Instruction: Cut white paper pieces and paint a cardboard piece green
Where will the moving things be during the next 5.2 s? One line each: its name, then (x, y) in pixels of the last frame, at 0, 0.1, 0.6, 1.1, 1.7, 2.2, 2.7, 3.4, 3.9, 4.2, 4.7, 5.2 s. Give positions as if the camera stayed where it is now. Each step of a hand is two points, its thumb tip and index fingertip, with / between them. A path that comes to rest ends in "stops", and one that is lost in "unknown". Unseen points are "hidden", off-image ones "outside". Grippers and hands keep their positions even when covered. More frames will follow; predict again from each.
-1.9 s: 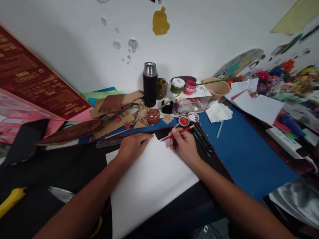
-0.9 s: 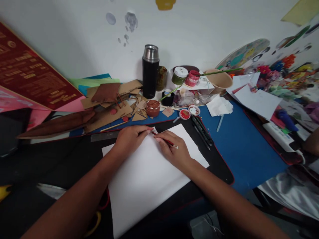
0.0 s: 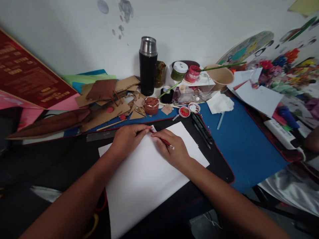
red pencil: (163, 140) (163, 140) (163, 139) (165, 138) (171, 136) (168, 137) (167, 137) (166, 138) (178, 130) stops
small white paper cutout: hidden hidden hidden hidden hidden hidden hidden hidden (148, 128) (146, 130) (145, 124) (140, 128)
left hand: (147, 130)/(152, 129) (147, 130)/(152, 129) (148, 129)/(152, 129) (147, 130)/(152, 128) (148, 130)/(152, 129) (147, 130)/(152, 129) (147, 130)/(152, 128) (148, 130)/(152, 129) (146, 128)/(149, 128) (147, 131)/(149, 127) (146, 126)/(143, 125) (141, 130)/(137, 132)
right hand: (155, 138)/(150, 137) (155, 138)/(149, 137) (156, 138)/(151, 137) (158, 137)/(153, 138) (162, 133)/(159, 136) (161, 135)/(157, 137) (160, 136)/(156, 138) (157, 136)/(152, 136) (173, 124)/(166, 131) (174, 123)/(168, 130) (177, 121)/(171, 128) (177, 122)/(170, 130)

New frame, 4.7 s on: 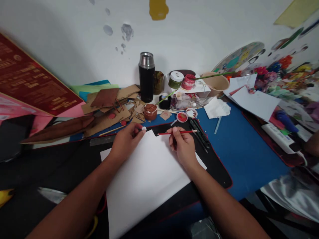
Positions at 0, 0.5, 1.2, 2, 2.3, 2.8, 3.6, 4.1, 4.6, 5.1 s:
red pencil: (178, 133) (176, 133) (176, 132) (171, 132) (168, 128) (164, 132) (162, 134) stops
small white paper cutout: (144, 129) (139, 133) (139, 136) (144, 135) stops
left hand: (145, 130)/(142, 130) (139, 134)/(136, 136) (139, 138)/(141, 134) (138, 139)/(144, 136) stops
right hand: (173, 126)/(168, 133) (172, 126)/(167, 135) (170, 127)/(166, 134) (167, 125)/(164, 134) (162, 121)/(159, 129) (158, 127)/(154, 134) (155, 131)/(153, 140) (155, 132)/(155, 144) stops

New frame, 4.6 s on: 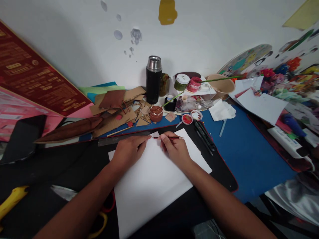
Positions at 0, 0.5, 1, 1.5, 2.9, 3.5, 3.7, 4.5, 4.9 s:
red pencil: (168, 137) (168, 138) (168, 139) (166, 142) (162, 147) (165, 144) (166, 143) (168, 123) (167, 123)
right hand: (162, 134)/(159, 144) (161, 135)/(160, 146) (161, 136)/(159, 145) (158, 140)/(157, 146) (153, 147)/(149, 147) (157, 143)/(154, 146) (158, 142)/(156, 146) (162, 116)/(160, 127) (163, 118)/(161, 129)

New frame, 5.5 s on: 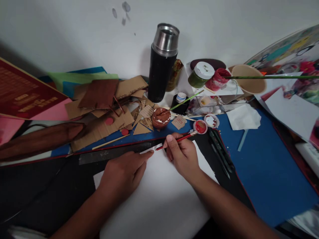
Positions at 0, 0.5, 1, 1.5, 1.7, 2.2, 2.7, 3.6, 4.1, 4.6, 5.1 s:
red pencil: (175, 141) (175, 141) (174, 140) (172, 141) (172, 141) (174, 142) (175, 142) (166, 138) (156, 135) (147, 136) (138, 139)
left hand: (145, 159)/(152, 153) (144, 159)/(153, 153) (144, 158)/(153, 153) (144, 158)/(154, 153) (144, 158)/(154, 153) (144, 159)/(152, 153) (145, 159)/(151, 153) (144, 159)/(155, 152) (143, 159)/(153, 153) (143, 160)/(154, 155) (143, 160)/(148, 162)
right hand: (168, 136)/(164, 149) (167, 135)/(163, 149) (167, 134)/(163, 147) (166, 134)/(163, 146) (165, 135)/(162, 147) (168, 136)/(164, 150) (168, 136)/(163, 148) (156, 133)/(158, 146) (145, 134)/(152, 146) (136, 137)/(144, 143) (127, 144)/(139, 146)

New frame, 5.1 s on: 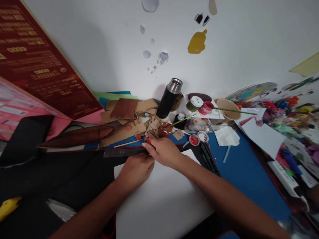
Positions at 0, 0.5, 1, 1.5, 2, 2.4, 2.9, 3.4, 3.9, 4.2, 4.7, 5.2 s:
red pencil: (149, 142) (179, 142) (172, 177) (161, 179) (160, 176) (159, 174) (159, 175) (159, 175) (157, 173) (157, 174) (166, 177) (185, 158)
left hand: (150, 160)/(153, 163) (152, 157)/(159, 156) stops
right hand: (142, 144)/(148, 148) (174, 138)/(170, 148) (163, 174)/(158, 175) (152, 179)/(147, 176) (153, 173)/(148, 170) (151, 170)/(149, 166) (151, 171)/(151, 170) (152, 170)/(151, 170) (150, 168)/(149, 167) (150, 169)/(150, 169) (158, 174)/(154, 175) (179, 151)/(171, 156)

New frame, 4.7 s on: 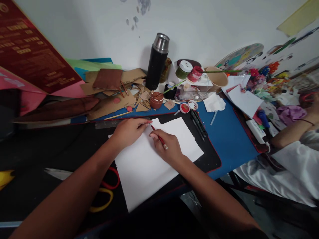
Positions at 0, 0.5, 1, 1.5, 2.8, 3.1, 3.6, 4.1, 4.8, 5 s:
red pencil: (159, 137) (176, 118) (162, 103) (150, 103) (148, 103) (148, 103) (146, 106) (147, 104) (155, 102) (165, 102)
left hand: (146, 124)/(152, 123) (145, 126)/(150, 123) (145, 131)/(151, 125) (143, 129)/(151, 124) (143, 129)/(151, 123) (143, 129)/(151, 123) (143, 127)/(151, 123) (144, 128)/(151, 123) (143, 128)/(151, 123) (147, 124)/(147, 126)
right hand: (152, 135)/(149, 138) (170, 111)/(163, 120) (155, 97)/(153, 113) (142, 100)/(146, 115) (139, 103)/(147, 115) (140, 102)/(147, 114) (137, 104)/(145, 116) (139, 102)/(146, 115) (146, 99)/(152, 113) (160, 95)/(159, 109)

